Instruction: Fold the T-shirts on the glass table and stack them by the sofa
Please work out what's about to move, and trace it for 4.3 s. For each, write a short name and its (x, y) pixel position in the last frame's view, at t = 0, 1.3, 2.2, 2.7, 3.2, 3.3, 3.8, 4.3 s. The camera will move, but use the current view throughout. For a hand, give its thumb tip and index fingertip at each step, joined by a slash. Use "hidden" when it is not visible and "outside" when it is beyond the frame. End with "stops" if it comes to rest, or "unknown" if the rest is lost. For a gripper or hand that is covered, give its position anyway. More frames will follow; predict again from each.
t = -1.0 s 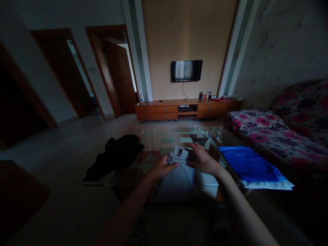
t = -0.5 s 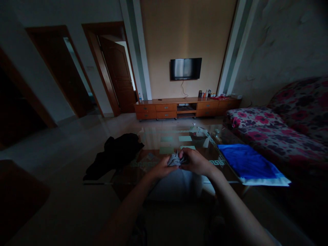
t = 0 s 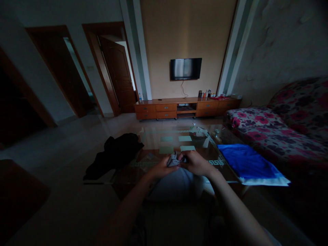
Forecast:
gray T-shirt: (177, 180) (177, 182) (176, 176) (182, 163) (184, 163) (184, 164) (182, 166) (175, 186)
right hand: (181, 165)/(179, 163) (182, 163)/(183, 163) (195, 173)/(197, 173) (196, 151)/(195, 147) (201, 142)/(200, 146) (201, 143)/(200, 146) (204, 154)/(202, 147) (183, 186)/(171, 152)

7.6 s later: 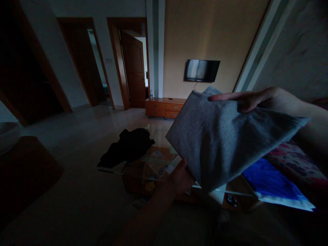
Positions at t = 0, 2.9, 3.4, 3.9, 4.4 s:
gray T-shirt: (223, 138) (273, 174) stops
black printed T-shirt: (135, 141) (135, 141) (137, 139) (175, 155) hidden
left hand: (188, 160)/(198, 158) (158, 149)/(157, 146) (138, 149)/(138, 146) (165, 127)/(163, 127) (192, 162)/(189, 148)
right hand: (245, 107)/(220, 102) (216, 169)/(215, 164) (205, 183)/(205, 174) (192, 176)/(197, 154) unknown

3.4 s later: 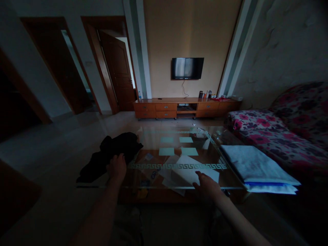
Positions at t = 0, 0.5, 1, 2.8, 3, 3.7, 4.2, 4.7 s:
black printed T-shirt: (121, 146) (155, 162) hidden (181, 158) (177, 159) (178, 177) (182, 180) (175, 178)
left hand: (123, 156)/(123, 154) (136, 132)/(136, 132) (177, 165)/(174, 150) (148, 145)/(146, 143) (141, 144)/(140, 142) (164, 160)/(166, 157) (156, 173)/(164, 165) (142, 154)/(144, 150)
right hand: (196, 183)/(196, 173) (179, 179)/(183, 154) unknown

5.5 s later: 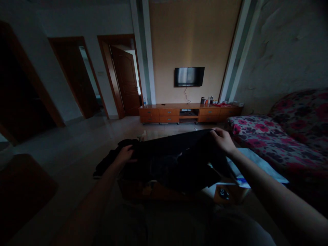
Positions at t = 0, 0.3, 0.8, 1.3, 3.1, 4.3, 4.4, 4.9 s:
black printed T-shirt: (172, 163) (176, 153) (166, 137) (169, 144) (175, 156) (177, 170) stops
left hand: (135, 150)/(137, 146) (124, 114)/(125, 116) (101, 87)/(106, 87) (108, 96)/(113, 100) unknown
right hand: (210, 131)/(208, 132) (224, 103)/(225, 108) (231, 89)/(225, 93) (241, 92)/(238, 94) (202, 118)/(206, 119) (197, 167)/(201, 160) stops

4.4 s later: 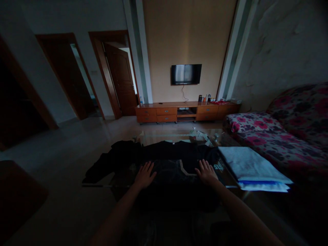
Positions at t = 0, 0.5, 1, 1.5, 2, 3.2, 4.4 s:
black printed T-shirt: (175, 173) (174, 172) (170, 171) (170, 172) (170, 172) (169, 172) (176, 173)
left hand: (156, 172)/(153, 164) (138, 157)/(132, 158) (135, 158)/(131, 153) (135, 155)/(135, 150) (129, 154)/(130, 151) (130, 156)/(132, 147) (168, 172)/(171, 162)

